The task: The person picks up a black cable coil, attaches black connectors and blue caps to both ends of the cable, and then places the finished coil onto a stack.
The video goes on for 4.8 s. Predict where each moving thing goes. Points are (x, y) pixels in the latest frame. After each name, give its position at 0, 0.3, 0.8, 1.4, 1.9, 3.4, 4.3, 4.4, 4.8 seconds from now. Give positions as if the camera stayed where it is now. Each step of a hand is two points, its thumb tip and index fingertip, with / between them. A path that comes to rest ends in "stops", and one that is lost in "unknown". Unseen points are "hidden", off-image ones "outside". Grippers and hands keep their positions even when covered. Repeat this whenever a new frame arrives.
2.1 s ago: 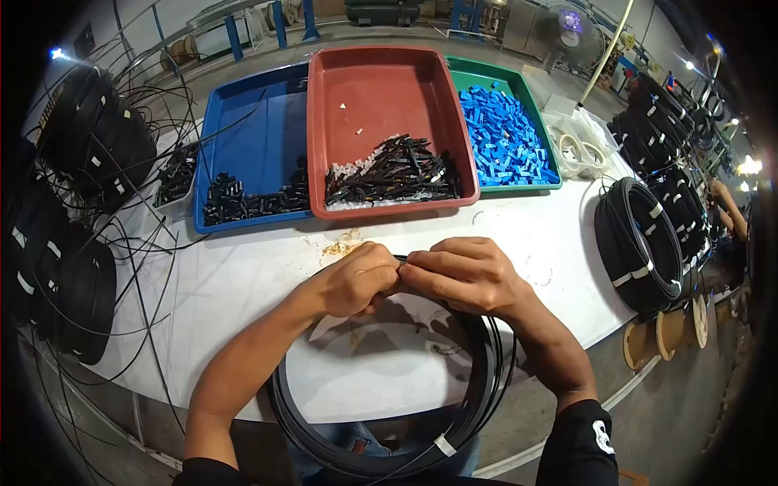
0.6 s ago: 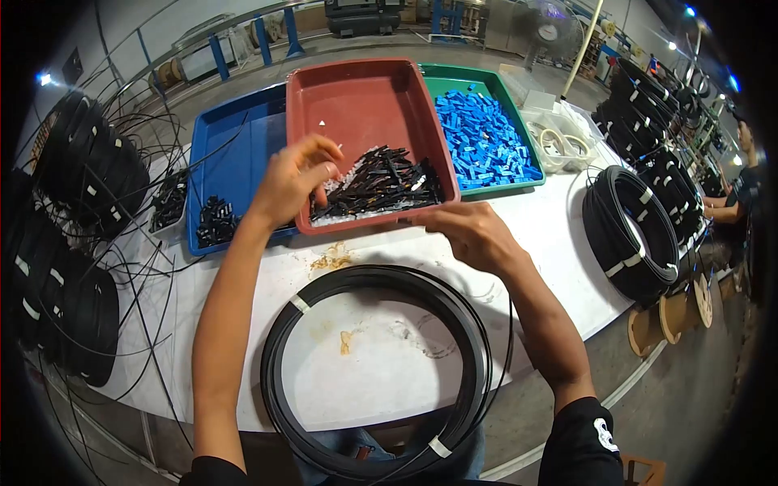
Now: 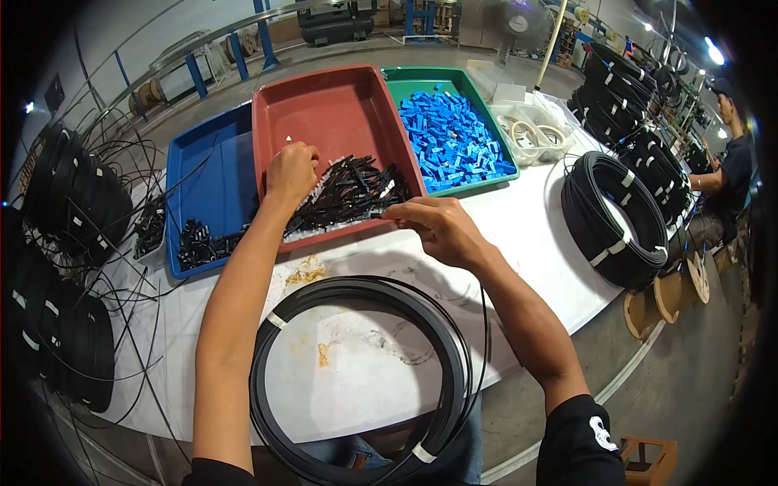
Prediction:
black connector: (381, 216) (376, 223) (380, 216) (372, 214) (367, 214) (358, 240) (359, 257) (359, 260) (355, 271)
left hand: (313, 163)/(315, 156) (325, 167)/(332, 156) (318, 153)/(318, 149) (340, 212)/(345, 201) (342, 218)/(346, 201) (336, 236)/(337, 189) (354, 249)/(360, 198) (371, 217)/(377, 188) (436, 160)/(446, 160)
right hand: (417, 227)/(387, 213) (410, 230)/(384, 222) (413, 225)/(390, 216) (394, 224)/(383, 211) (392, 223)/(381, 212) (394, 242)/(371, 235) (390, 261)/(366, 255) (392, 264)/(363, 254) (384, 278)/(361, 268)

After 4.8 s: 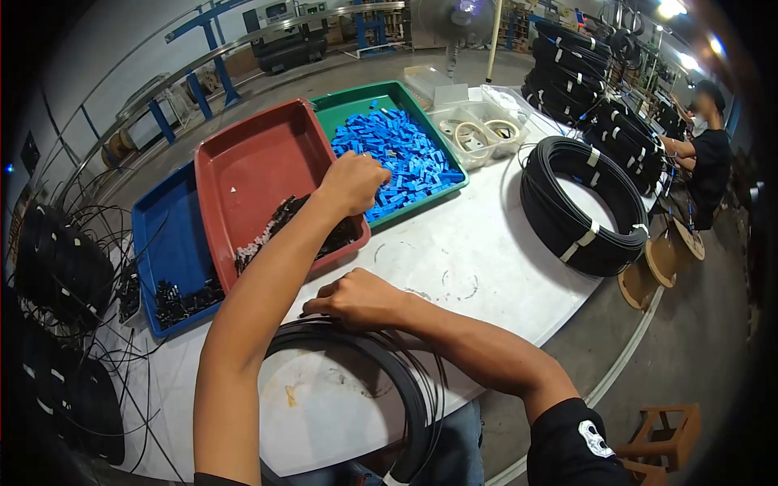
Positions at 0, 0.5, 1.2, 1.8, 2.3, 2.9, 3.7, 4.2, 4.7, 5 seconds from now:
black connector: (304, 315) (307, 314) (292, 270) (292, 272) (280, 294) (282, 304) (294, 286) (299, 300) (298, 315) (296, 328)
blue connector cap: hidden hidden (321, 169) (244, 249) (264, 275) (265, 279) (261, 290) (275, 304) (287, 323) (288, 334)
left hand: (373, 186)/(383, 184) (367, 173)/(376, 165) (325, 177)/(317, 163) (242, 255)/(247, 237) (264, 273)/(269, 264) (265, 277)/(270, 267) (265, 281)/(273, 274) (289, 299)/(289, 290) (308, 328)/(287, 317) (310, 338)/(290, 335)
right hand: (333, 317)/(310, 311) (329, 317)/(314, 311) (330, 291)/(308, 268) (325, 271)/(305, 260) (334, 297)/(292, 286) (327, 308)/(299, 293) (328, 283)/(325, 254) (324, 299)/(316, 276) (326, 302)/(315, 284) (316, 315)/(311, 303)

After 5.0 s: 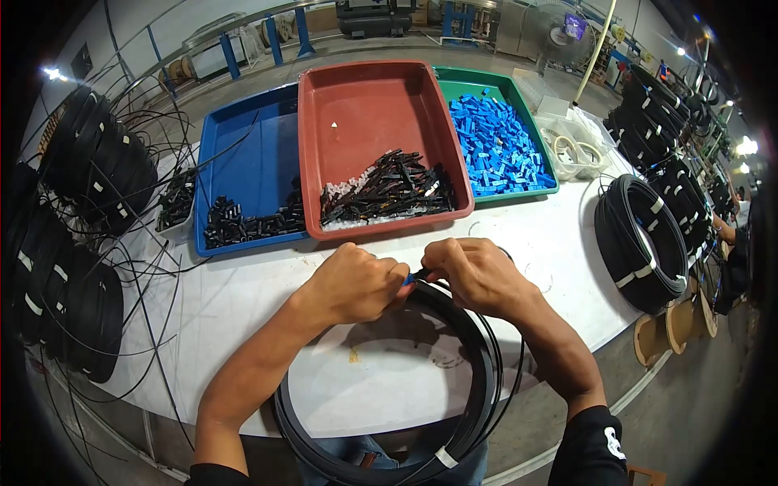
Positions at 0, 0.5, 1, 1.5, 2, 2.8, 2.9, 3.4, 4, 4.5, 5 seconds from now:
black cable coil: (383, 380) (385, 384) (381, 377) (398, 341) (370, 414) (352, 427) (358, 429) (363, 405) (369, 415) (394, 401) (392, 386)
black connector: (421, 275) (423, 280) (432, 259) (485, 246) (546, 349) hidden hidden hidden hidden hidden hidden
blue connector cap: (408, 279) (413, 281) (416, 258) (477, 240) (540, 337) hidden hidden hidden hidden hidden hidden
left hand: (403, 293)/(385, 284) (408, 293)/(384, 287) (360, 257)/(354, 206) unknown
right hand: (432, 268)/(431, 254) (425, 282)/(425, 269) (446, 270)/(433, 246) (498, 271)/(485, 255) (400, 472)/(349, 465) outside/(468, 460) (433, 472)/(459, 454) (503, 426)/(493, 410) (516, 321)/(555, 287) (437, 245)/(441, 234) (323, 258)/(326, 248)

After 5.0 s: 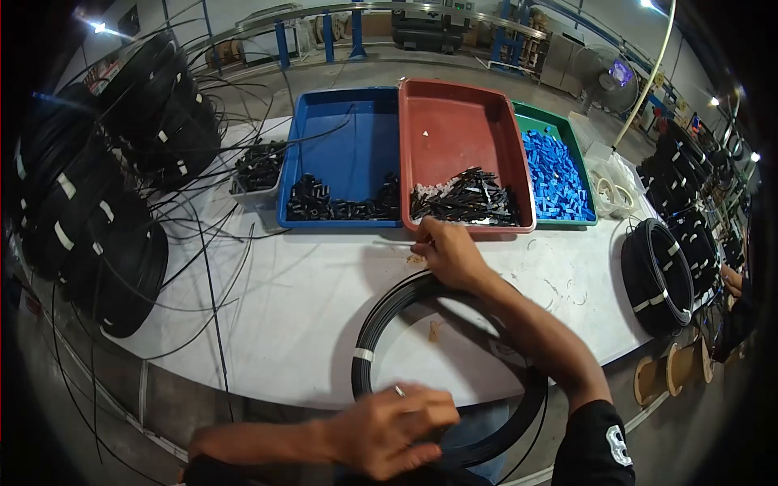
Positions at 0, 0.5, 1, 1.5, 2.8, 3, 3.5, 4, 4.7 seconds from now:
left hand: (444, 452)/(459, 419) (385, 184)/(392, 165) (354, 174)/(364, 159) (388, 181)/(390, 161) (376, 195)/(382, 179) (385, 204)/(391, 188) (377, 200)/(386, 189) (367, 230)/(333, 205) (375, 246)/(342, 219)
right hand: (418, 246)/(422, 238) (419, 262)/(412, 257) (414, 265)/(413, 260) (413, 262)/(410, 258) (417, 261)/(410, 256) (418, 263)/(411, 258) (417, 261)/(411, 256) (419, 241)/(420, 231) (412, 243)/(405, 236)

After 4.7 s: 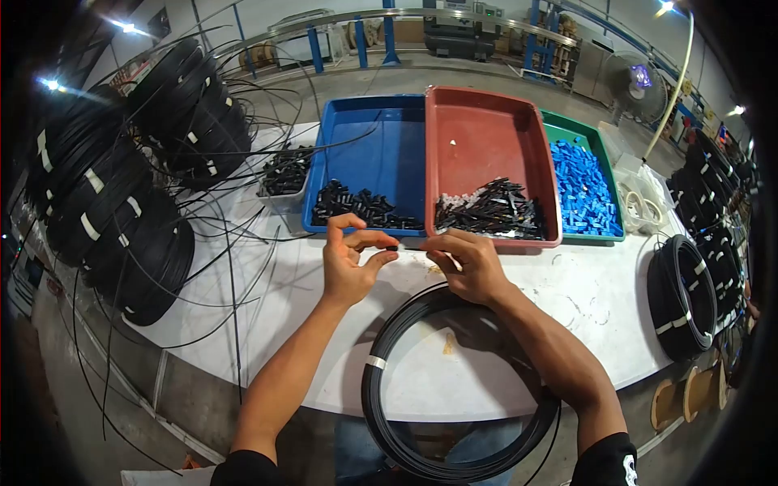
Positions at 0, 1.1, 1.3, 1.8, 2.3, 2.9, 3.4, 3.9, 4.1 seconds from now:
black screw-on connector boot: (391, 248) (416, 258) (415, 265) hidden hidden hidden hidden hidden hidden
left hand: (396, 255)/(363, 226) (411, 268)/(392, 243) (407, 264)/(390, 249) (442, 331)/(430, 276) (427, 202)/(428, 187) (461, 208)/(473, 194) (463, 215)/(472, 193) (463, 220)/(468, 201) (463, 222)/(471, 204)
right hand: (432, 253)/(425, 246) (432, 263)/(426, 254) (426, 273)/(423, 257) (453, 241)/(459, 231) (477, 264)/(474, 254) (476, 270)/(472, 258) (479, 266)/(476, 256) (480, 273)/(474, 259) (481, 276)/(474, 259)

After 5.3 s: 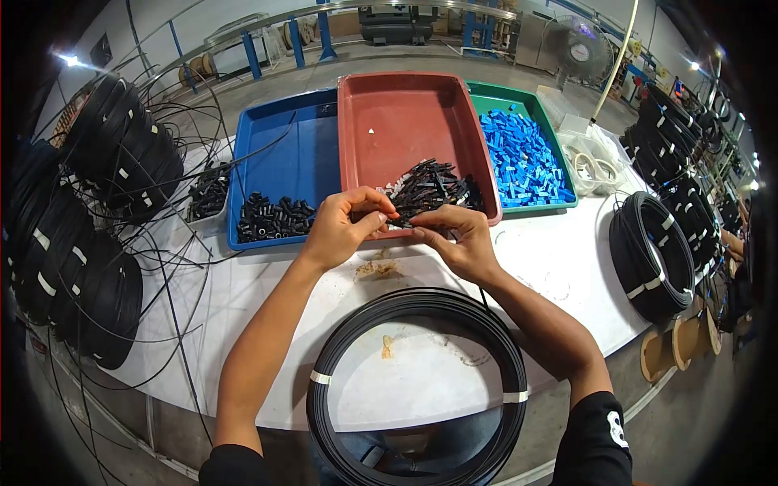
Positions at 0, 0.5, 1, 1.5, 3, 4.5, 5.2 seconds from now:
black connector: (399, 221) (404, 226) (406, 227) (409, 227) (399, 239) (412, 238) (407, 226)
left hand: (383, 217)/(391, 211) (401, 231)/(400, 215) (392, 230)/(399, 216) (398, 232)/(403, 219) (374, 236)/(394, 231) (401, 236)/(393, 231) (391, 222)/(383, 194)
right hand: (418, 231)/(416, 223) (419, 234)/(418, 226) (425, 238)/(422, 227) (423, 240)/(420, 228) (409, 247)/(412, 236) (432, 240)/(426, 234) (430, 235)/(424, 231)

